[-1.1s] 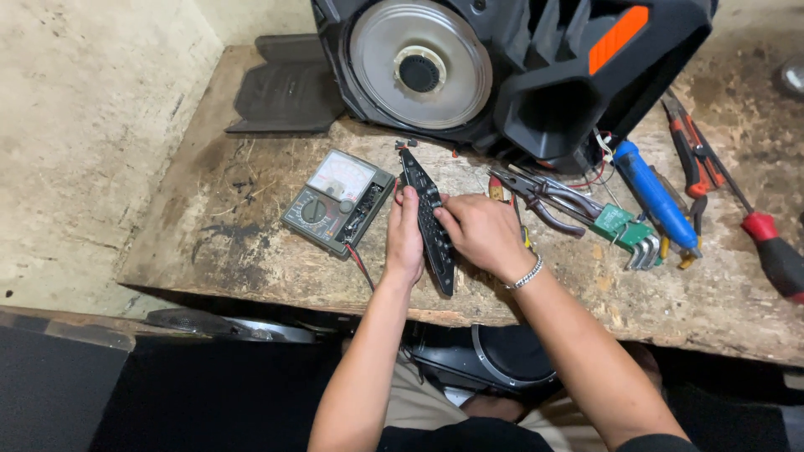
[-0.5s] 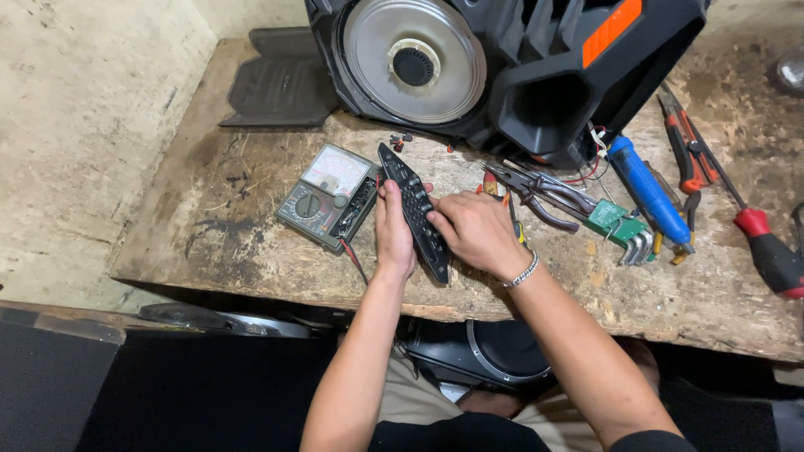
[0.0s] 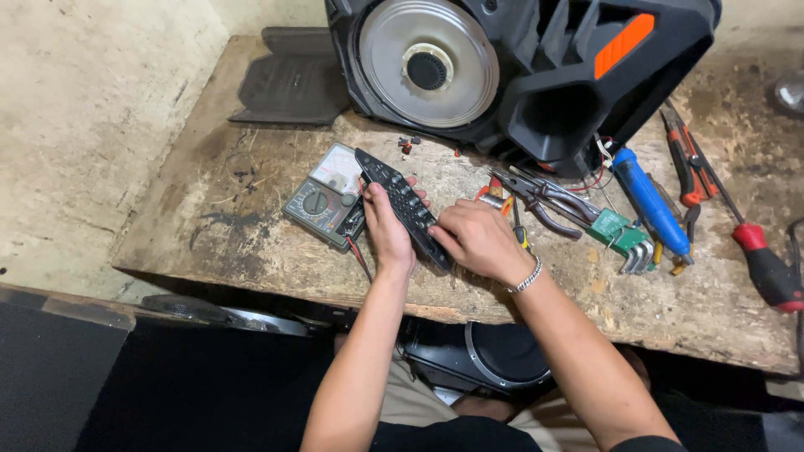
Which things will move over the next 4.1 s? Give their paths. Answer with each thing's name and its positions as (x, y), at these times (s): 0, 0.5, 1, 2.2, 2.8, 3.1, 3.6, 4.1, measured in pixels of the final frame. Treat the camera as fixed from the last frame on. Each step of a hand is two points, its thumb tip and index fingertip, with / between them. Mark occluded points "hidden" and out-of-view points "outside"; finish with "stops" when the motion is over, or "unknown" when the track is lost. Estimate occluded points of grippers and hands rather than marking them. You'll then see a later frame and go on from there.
black speaker control panel: (404, 210) (402, 210) (398, 206) (383, 114) (417, 117) (397, 122) (414, 125) (442, 103)
left hand: (371, 183)/(391, 185) (370, 183)/(389, 187) (362, 177)/(380, 180) (339, 77)/(395, 67) (397, 89)/(413, 85) (351, 85)/(416, 81) (391, 73)/(441, 93) (407, 139)/(394, 53)
right hand: (432, 230)/(451, 237) (450, 160)/(452, 159) (451, 170)/(445, 159) (430, 167)/(432, 154) (437, 138)/(446, 149) (464, 135)/(462, 117) (457, 137)/(447, 146) (461, 128)/(461, 148)

